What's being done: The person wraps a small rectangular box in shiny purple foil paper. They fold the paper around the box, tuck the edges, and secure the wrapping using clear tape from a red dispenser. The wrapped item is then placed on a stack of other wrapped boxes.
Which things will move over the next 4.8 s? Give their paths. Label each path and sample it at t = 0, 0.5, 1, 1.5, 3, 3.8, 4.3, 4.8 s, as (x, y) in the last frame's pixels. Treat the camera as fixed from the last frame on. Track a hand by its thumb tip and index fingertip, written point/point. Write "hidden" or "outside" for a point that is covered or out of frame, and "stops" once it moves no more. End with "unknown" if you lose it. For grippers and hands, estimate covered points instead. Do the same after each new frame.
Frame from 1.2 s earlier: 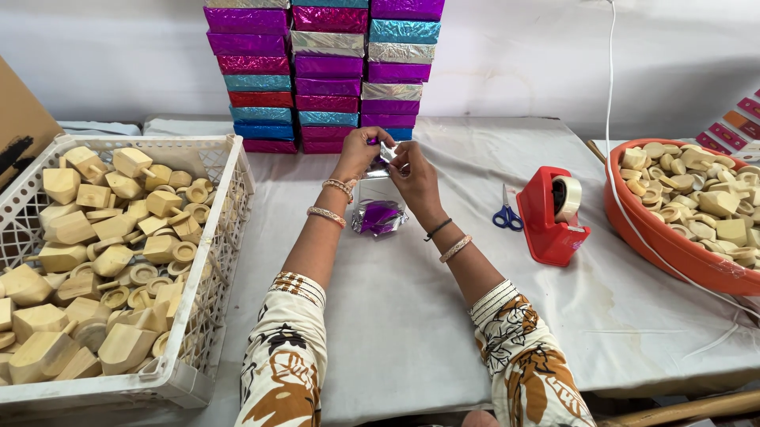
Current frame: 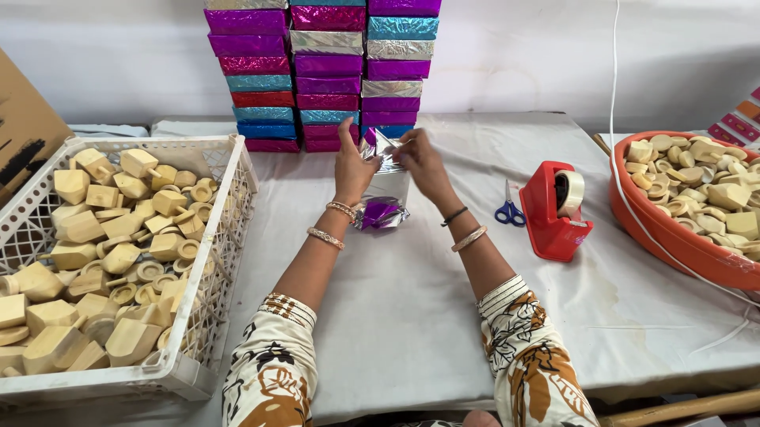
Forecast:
left hand: (380, 157)/(351, 117) (381, 159)/(351, 120) (364, 145)/(361, 116) (368, 138)/(366, 118) (373, 163)/(372, 155) (381, 159)/(382, 147) (371, 166)/(361, 144) (366, 162)/(356, 139)
right hand: (403, 156)/(405, 141) (396, 164)/(391, 158) (394, 168)/(382, 162) (399, 169)/(373, 160) (402, 160)/(387, 149) (398, 158)/(394, 144) (395, 156)/(391, 141) (394, 169)/(375, 161)

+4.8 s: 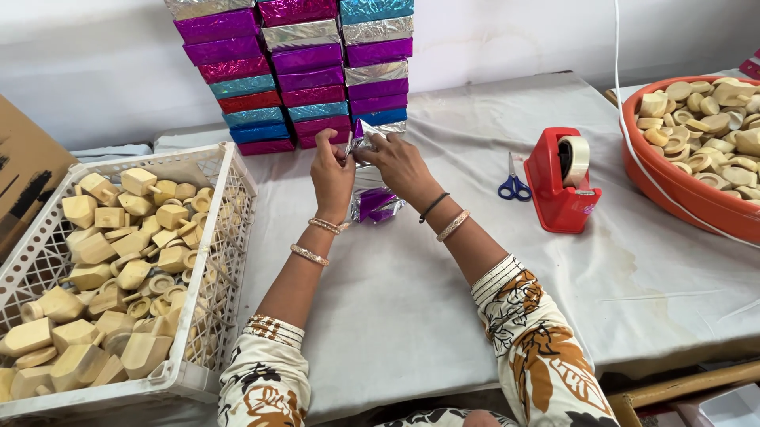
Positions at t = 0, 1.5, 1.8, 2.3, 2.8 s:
left hand: (350, 155)/(335, 133) (365, 156)/(361, 130) (367, 156)/(366, 133) (342, 157)/(351, 153) (355, 175)/(358, 164)
right hand: (379, 159)/(358, 153) (380, 144)/(378, 137) (371, 146)/(381, 146) stops

